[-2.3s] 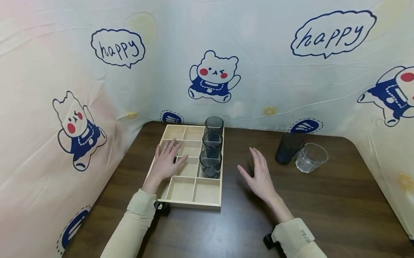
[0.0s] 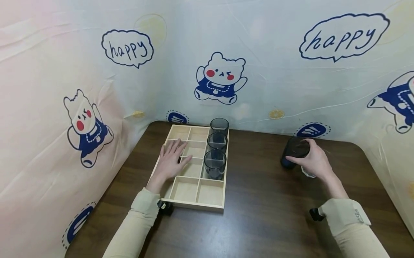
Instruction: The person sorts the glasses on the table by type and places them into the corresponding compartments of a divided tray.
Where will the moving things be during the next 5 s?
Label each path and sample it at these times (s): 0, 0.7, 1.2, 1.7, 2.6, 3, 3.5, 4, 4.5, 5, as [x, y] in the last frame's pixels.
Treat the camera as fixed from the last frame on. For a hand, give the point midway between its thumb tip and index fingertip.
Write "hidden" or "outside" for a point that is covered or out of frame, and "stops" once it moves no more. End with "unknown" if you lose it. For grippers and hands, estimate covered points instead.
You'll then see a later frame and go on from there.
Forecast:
tall dark tinted glass: [294, 152] [296, 150] [290, 145] [283, 150] [274, 154] [268, 158] [260, 163] [249, 170] [241, 174] [233, 178]
right hand: [291, 149] [292, 146] [286, 142] [278, 143] [271, 144] [265, 147] [254, 154] [242, 160] [233, 165] [225, 173]

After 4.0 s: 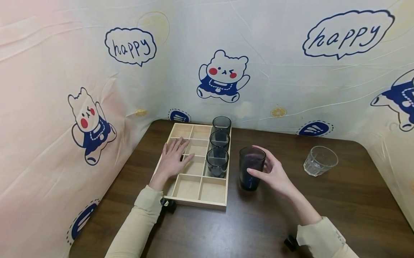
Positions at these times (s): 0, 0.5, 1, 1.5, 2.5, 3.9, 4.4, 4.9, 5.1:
tall dark tinted glass: [252, 168] [243, 172] [235, 176] [226, 179] [216, 184] stops
right hand: [245, 158] [236, 163] [228, 171] [219, 176] [208, 184] [215, 188] [227, 188] [246, 175] [254, 170]

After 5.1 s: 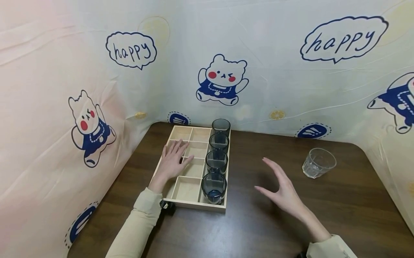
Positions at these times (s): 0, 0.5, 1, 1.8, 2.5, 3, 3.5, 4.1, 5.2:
short clear glass: [318, 163] [318, 163] [318, 163] [318, 163] [318, 163] [315, 164] [301, 160] [282, 159] [244, 144]
right hand: [254, 174] [266, 168] [284, 160] [312, 154] [320, 160] [311, 162] [300, 157] [280, 154] [241, 137]

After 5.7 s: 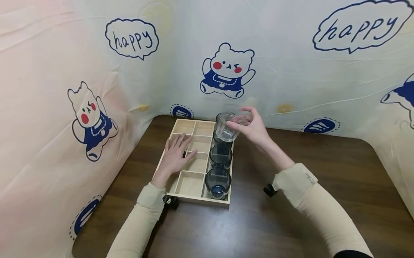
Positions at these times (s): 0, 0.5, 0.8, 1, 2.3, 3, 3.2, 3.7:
short clear glass: [232, 126] [211, 120] [205, 119] [202, 120] [203, 126] stops
right hand: [227, 116] [206, 113] [199, 114] [196, 115] [198, 124] [199, 116] [204, 119] [251, 127]

